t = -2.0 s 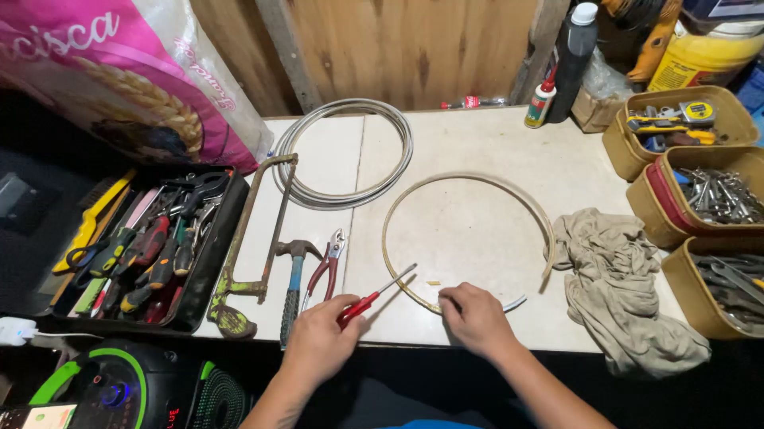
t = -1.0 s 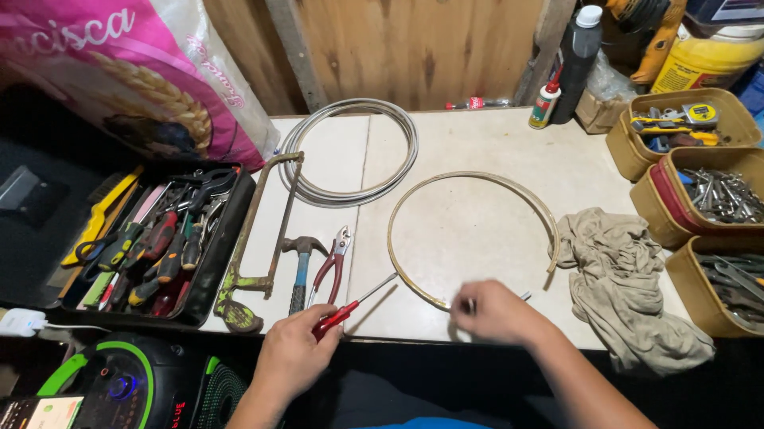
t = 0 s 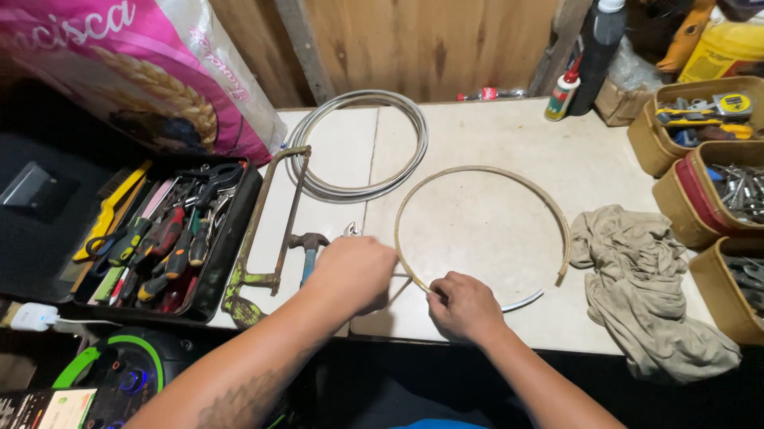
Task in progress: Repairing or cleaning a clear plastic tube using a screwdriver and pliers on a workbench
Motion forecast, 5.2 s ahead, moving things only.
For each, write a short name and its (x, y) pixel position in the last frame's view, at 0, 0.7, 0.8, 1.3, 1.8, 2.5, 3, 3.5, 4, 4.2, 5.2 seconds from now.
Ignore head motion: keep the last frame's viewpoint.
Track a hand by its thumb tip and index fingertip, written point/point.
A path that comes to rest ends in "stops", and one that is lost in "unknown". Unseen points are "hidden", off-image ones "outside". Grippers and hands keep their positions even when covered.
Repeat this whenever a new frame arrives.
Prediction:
red-handled screwdriver: (395, 275) (390, 268) (380, 273) (371, 279) (374, 301) (368, 302) (395, 286) (379, 294) (367, 292) (365, 295) (377, 305)
curved yellowed plastic-covered tube: (474, 167) (477, 158) (478, 150) (475, 144) (469, 156) (466, 166) (468, 168) (465, 161) (464, 155) (465, 153) (467, 165)
left hand: (382, 272)/(381, 279) (379, 272)/(377, 270) (371, 280)/(366, 278) (359, 288)/(352, 288) (363, 315)/(363, 315) (356, 320)/(353, 308) (380, 292)/(379, 290) (374, 301)/(369, 296) (350, 297)/(347, 291) (348, 305)/(344, 298) (363, 327)/(365, 313)

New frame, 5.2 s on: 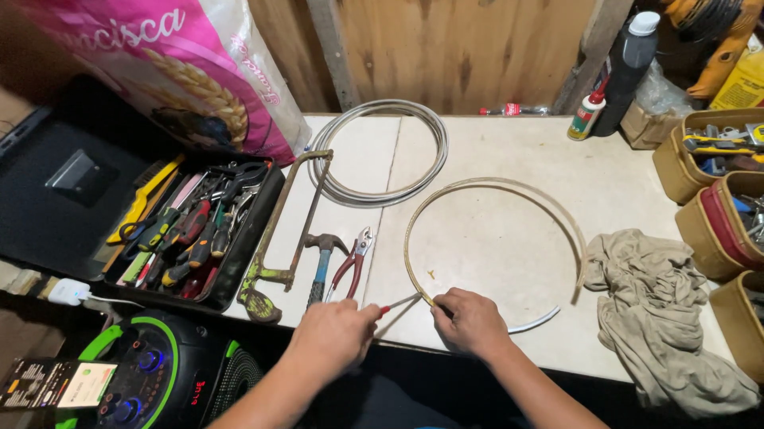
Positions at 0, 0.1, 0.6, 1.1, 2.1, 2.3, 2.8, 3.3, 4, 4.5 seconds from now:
red-handled screwdriver: (386, 309) (387, 305) (381, 305) (375, 301) (387, 299) (388, 297) (389, 292) (405, 297) (381, 318) (376, 317)
left hand: (370, 329)/(373, 316) (366, 326)/(370, 314) (374, 311)/(365, 310) (365, 303)/(354, 306) (380, 307)/(371, 303) (378, 303)/(375, 299) (376, 295)/(372, 296) (384, 311)/(386, 308) (373, 327)/(363, 333) (363, 332)/(361, 332)

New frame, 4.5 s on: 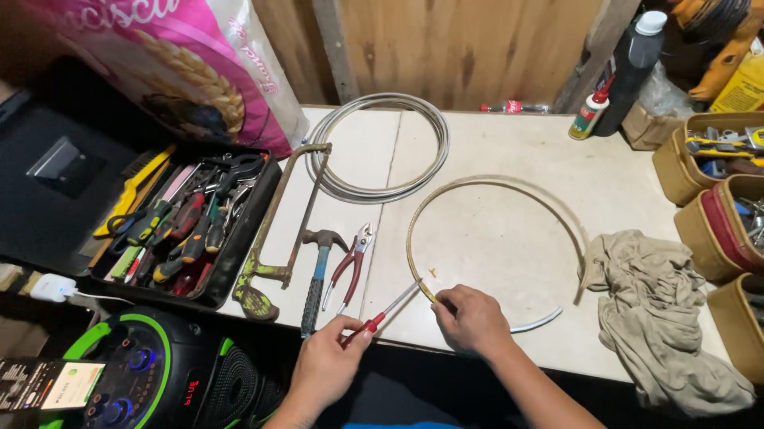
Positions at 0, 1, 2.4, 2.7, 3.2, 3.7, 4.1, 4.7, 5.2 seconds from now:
red-handled screwdriver: (380, 318) (395, 366) hidden (377, 361) (409, 327) (398, 336) (432, 365) (425, 357) (493, 391)
curved yellowed plastic-covered tube: (487, 176) (504, 189) stops
left hand: (367, 334)/(364, 334) (376, 384)/(376, 366) (415, 380)/(411, 372) (362, 392)/(358, 371) (395, 337)/(398, 326) (374, 357)/(375, 344) (400, 370)/(407, 361) (397, 371)/(404, 354) (461, 401)/(467, 382)
right hand: (436, 305)/(436, 304) (452, 279)/(448, 274) (402, 353)/(410, 327) (557, 383)/(557, 377) (627, 346)/(654, 313) (628, 338)/(648, 317) outside/(546, 412) (508, 428)/(510, 410) (555, 401)/(555, 388)

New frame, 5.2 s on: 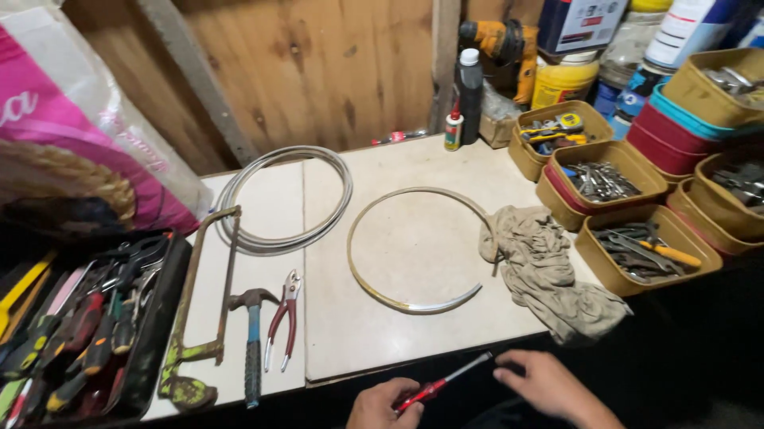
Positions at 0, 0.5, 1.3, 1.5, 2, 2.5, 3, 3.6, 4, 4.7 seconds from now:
red-handled screwdriver: (441, 384) (346, 373) (337, 349) (351, 347) (363, 345) (351, 345) (364, 341) (359, 340) stops
curved yellowed plastic-covered tube: (414, 188) (406, 189) (397, 208) (400, 204) (409, 199) (410, 204) (414, 205) (418, 210) stops
left hand: (415, 405)/(417, 385) (333, 405)/(327, 392) (335, 393)/(334, 358) (358, 370)/(352, 360) (389, 393)/(370, 354) (359, 385)/(346, 352) (381, 381)/(366, 351) (372, 379)/(360, 349) (374, 373)/(361, 346) (373, 366)/(362, 334)
right hand: (497, 374)/(495, 363) (437, 313)/(434, 299) (363, 327)/(375, 332) (364, 327)/(377, 329) (368, 326)/(376, 327) stops

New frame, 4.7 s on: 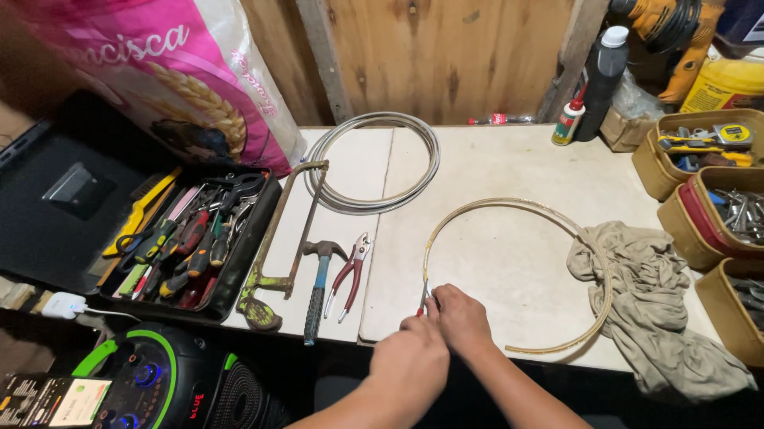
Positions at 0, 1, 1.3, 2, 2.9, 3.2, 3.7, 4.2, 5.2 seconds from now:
red-handled screwdriver: (420, 310) (426, 314) (422, 310) (420, 310) (406, 299) (422, 306) (428, 288) (413, 295) (414, 288)
left hand: (427, 345)/(422, 311) (434, 358)/(428, 325) (425, 349)/(418, 317) (421, 349)/(416, 316) (397, 314)/(403, 297) (426, 336)/(420, 308) (432, 323)/(434, 315) (404, 312)/(406, 302) (397, 317)/(405, 302)

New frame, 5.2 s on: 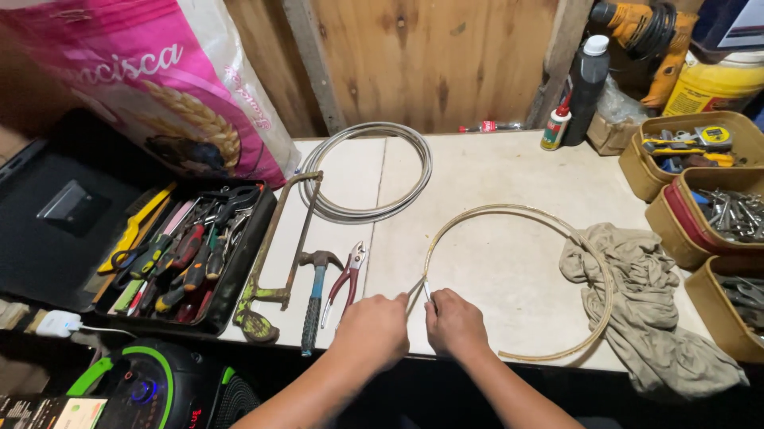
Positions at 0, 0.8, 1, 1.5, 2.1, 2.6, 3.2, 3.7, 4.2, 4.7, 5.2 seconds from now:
red-handled screwdriver: (408, 294) (406, 307) (396, 290) (404, 304) (403, 304) (405, 304) (403, 305) (393, 277) (407, 256) (380, 248) (393, 241)
curved yellowed plastic-covered tube: (525, 207) (523, 208) (525, 206) (524, 207) (522, 205) (521, 205) (521, 207) (500, 203) (500, 198) (494, 198) (482, 173)
left hand: (393, 324)/(400, 309) (397, 329)/(398, 311) (391, 315)/(390, 294) (396, 328)/(397, 304) (392, 328)/(395, 312) (400, 338)/(400, 309) (394, 327)/(394, 305) (400, 305)/(393, 308) (409, 285)/(403, 282) (388, 279)/(387, 278) (376, 270)/(373, 260)
right hand: (428, 305)/(433, 307) (427, 305)/(433, 307) (427, 306)/(434, 308) (428, 305)/(435, 310) (428, 305)/(433, 308) (427, 304)/(432, 307) (427, 305)/(433, 307) (429, 323)/(435, 323) (428, 322)/(434, 322) (431, 324)/(437, 325) (429, 331)/(433, 328)

